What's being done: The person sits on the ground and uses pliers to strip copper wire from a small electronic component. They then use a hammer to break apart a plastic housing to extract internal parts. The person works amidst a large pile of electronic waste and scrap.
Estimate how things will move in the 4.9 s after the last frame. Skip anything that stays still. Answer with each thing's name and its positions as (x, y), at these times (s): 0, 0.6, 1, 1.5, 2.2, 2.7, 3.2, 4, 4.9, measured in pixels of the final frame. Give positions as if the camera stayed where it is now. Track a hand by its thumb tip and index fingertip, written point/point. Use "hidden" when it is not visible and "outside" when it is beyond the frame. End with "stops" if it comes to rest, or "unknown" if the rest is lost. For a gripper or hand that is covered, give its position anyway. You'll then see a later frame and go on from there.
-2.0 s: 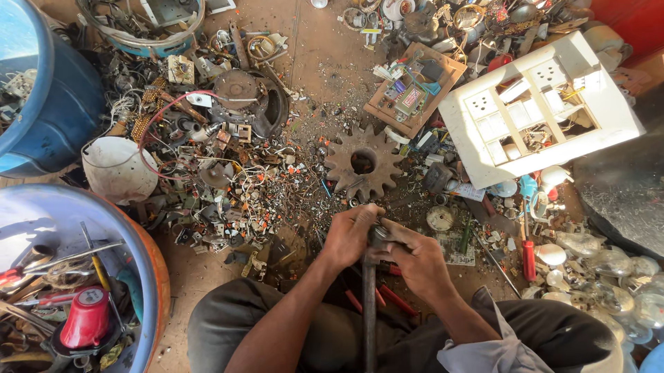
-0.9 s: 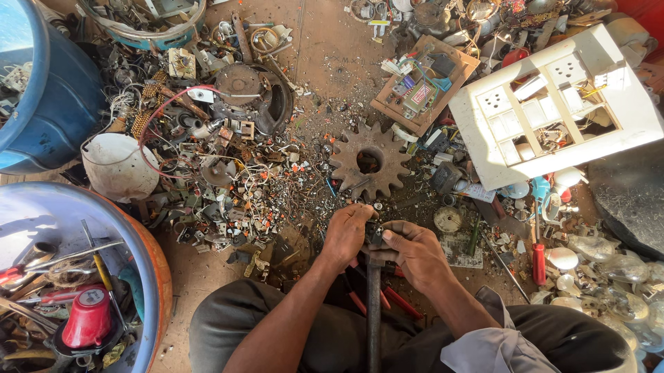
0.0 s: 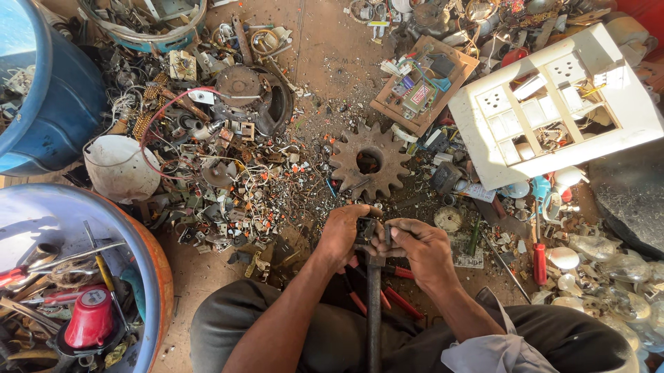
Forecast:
small black electrical component: (368, 229) (379, 227) (360, 216) (311, 200) (299, 192) (291, 186) (326, 204) (325, 217) (315, 204)
small metal contact piece: (388, 234) (407, 218) (421, 207) (384, 204) (247, 102) hidden hidden hidden hidden
left hand: (365, 207)/(381, 216) (389, 221)/(395, 222) (359, 197)/(364, 200) (297, 177)/(304, 179) (221, 163)/(228, 160) (280, 157)/(292, 159) (317, 168)/(330, 189) (319, 168)/(338, 194) (299, 163)/(317, 186)
right hand: (393, 230)/(383, 227) (395, 228)/(392, 221) (431, 208)/(428, 201) (383, 202)/(380, 196) (255, 109)/(257, 103) (295, 180)/(297, 167) (328, 214)/(329, 209) (334, 238)/(340, 226) (383, 212)/(376, 207)

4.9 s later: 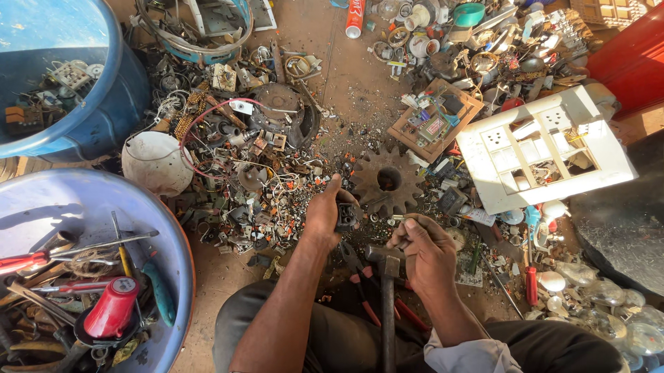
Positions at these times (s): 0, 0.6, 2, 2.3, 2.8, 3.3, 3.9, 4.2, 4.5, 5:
small black electrical component: (345, 216) (301, 198) (391, 245) (378, 230) (388, 240) (367, 225) (305, 209) (269, 213) (340, 237) (407, 274)
left hand: (333, 177)/(349, 199) (274, 177)/(296, 184) (395, 212)/(386, 235) (376, 203)/(382, 232) (384, 204)/(387, 234) (368, 196)/(374, 220) (260, 182)/(296, 184) (226, 193)/(258, 189) (306, 191)/(337, 203) (321, 209)/(345, 214)
right hand: (413, 225)/(407, 220) (369, 216)/(367, 216) (395, 243)/(396, 259) (404, 258)/(408, 266) (394, 248)/(395, 243) (410, 235)/(402, 232) (360, 260)/(358, 263) (319, 172)/(318, 164) (351, 235)/(342, 229) (419, 276)/(414, 263)

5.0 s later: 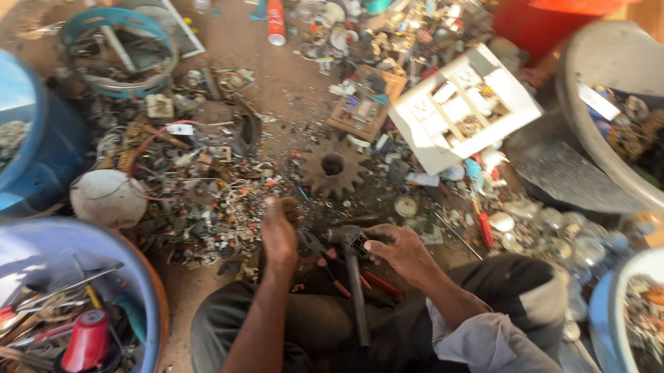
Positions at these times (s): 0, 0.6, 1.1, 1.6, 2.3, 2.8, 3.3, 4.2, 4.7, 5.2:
steel hammer: (353, 271) (353, 271) (353, 271) (353, 271) (353, 271) (354, 261) (351, 261) (369, 207) (373, 184) (360, 187)
round cream plastic housing: (406, 206) (406, 206) (399, 208) (375, 215) (349, 217) (287, 204) (312, 186) (321, 184) stops
left hand: (269, 201)/(296, 201) (331, 241)/(331, 241) (325, 219)/(320, 220) (343, 225)/(344, 216) (344, 231)/(351, 215) (284, 207)/(290, 207) (307, 191)/(297, 181) (317, 195)/(306, 182) stops
right hand: (369, 242)/(365, 233) (528, 269)/(513, 256) (403, 208)/(399, 193) (388, 219)/(371, 212) (361, 225)/(345, 229) (337, 275)/(327, 258) (346, 279)/(373, 273) (365, 240)/(377, 216) (362, 217)/(377, 187) (358, 220)/(370, 190)

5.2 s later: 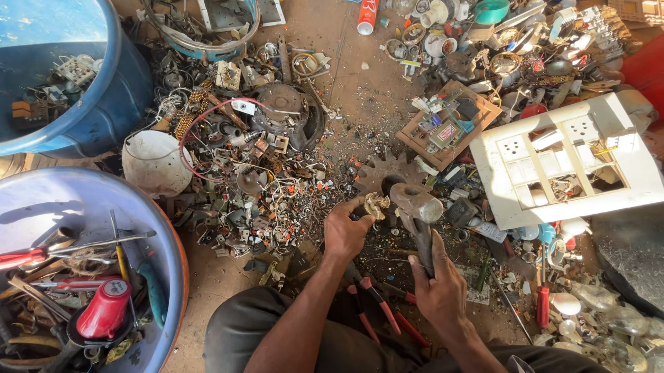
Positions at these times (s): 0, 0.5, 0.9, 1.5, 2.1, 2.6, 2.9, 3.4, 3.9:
steel hammer: (420, 223) (418, 220) (401, 221) (404, 220) (421, 218) (427, 222) (426, 247) stops
round cream plastic housing: (376, 206) (380, 209) (376, 209) (374, 208) (381, 208) (377, 210) (375, 218) (400, 257) (389, 281)
left hand: (374, 216)/(362, 196) (373, 219)/(365, 200) (371, 219)/(365, 203) (370, 215)/(365, 205) (370, 213)/(365, 204) (369, 212)/(364, 207) (375, 215)/(371, 215) (394, 253)/(387, 251) (389, 281)/(374, 274)
right hand: (411, 261)/(434, 232) (411, 259)/(432, 231) (406, 258)/(425, 229) (405, 259)/(422, 226) (412, 256)/(434, 226) (416, 256)/(431, 232) (404, 264)/(414, 260) (404, 276)/(416, 248) (405, 294)/(401, 277)

